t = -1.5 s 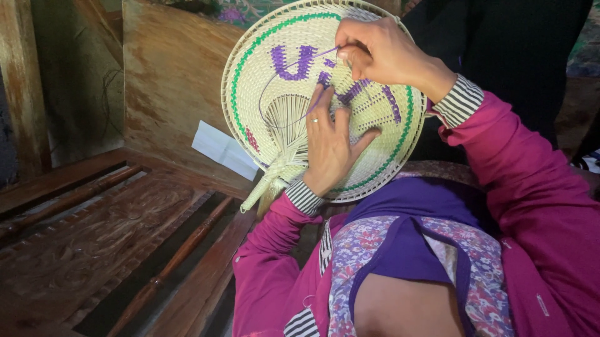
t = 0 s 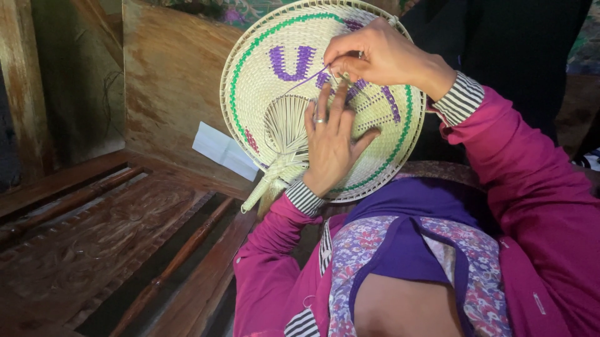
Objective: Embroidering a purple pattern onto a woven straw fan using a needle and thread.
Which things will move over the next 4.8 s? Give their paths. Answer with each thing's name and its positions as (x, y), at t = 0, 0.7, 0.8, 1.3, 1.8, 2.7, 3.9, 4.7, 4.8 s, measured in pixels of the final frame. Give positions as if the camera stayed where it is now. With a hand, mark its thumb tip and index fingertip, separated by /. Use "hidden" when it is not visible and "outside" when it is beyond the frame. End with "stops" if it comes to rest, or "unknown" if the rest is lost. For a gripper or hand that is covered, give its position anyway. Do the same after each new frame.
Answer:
purple thread: (314, 75) (325, 62) (322, 60) (323, 57) (322, 63) (317, 53) (315, 59) (321, 58) (343, 67)
metal needle: (333, 77) (347, 71) (351, 69) (347, 69) (343, 69) hidden (347, 81) (344, 68) (328, 69)
left hand: (382, 132)/(353, 115) (381, 131)/(355, 100) (381, 131)/(351, 97) (383, 132)/(354, 97) (381, 136)/(372, 106) (370, 130)/(362, 109) (364, 130)/(365, 108) (362, 124)/(351, 114) (361, 124)/(351, 111)
right hand: (338, 67)/(329, 64) (349, 58)/(344, 59) (356, 55)/(349, 56) (344, 59)/(342, 55) (343, 58)/(338, 59) (338, 54)/(330, 54) (334, 58)/(329, 58) (345, 54)/(340, 54) (349, 59)/(343, 59)

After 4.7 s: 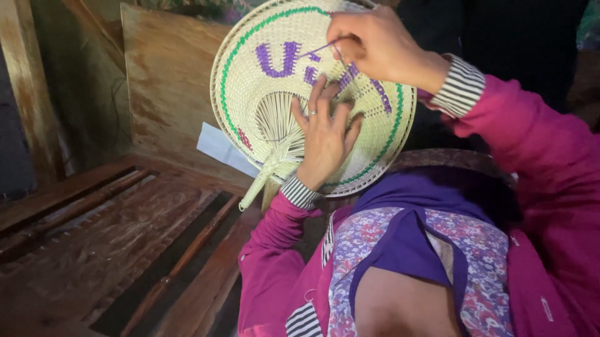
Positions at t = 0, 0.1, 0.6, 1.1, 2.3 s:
purple thread: (317, 51) (339, 58) (311, 132) (308, 133) (308, 83)
metal needle: (341, 60) (324, 61) hidden hidden hidden
left hand: (362, 116)/(351, 107) (361, 116)/(350, 103) (373, 122)/(351, 103) (374, 124)/(351, 99) (376, 128)/(365, 112)
right hand: (342, 45)/(336, 45) (345, 50)/(339, 50) (352, 69)/(350, 71) (347, 70)/(344, 71) (334, 74)/(326, 73)

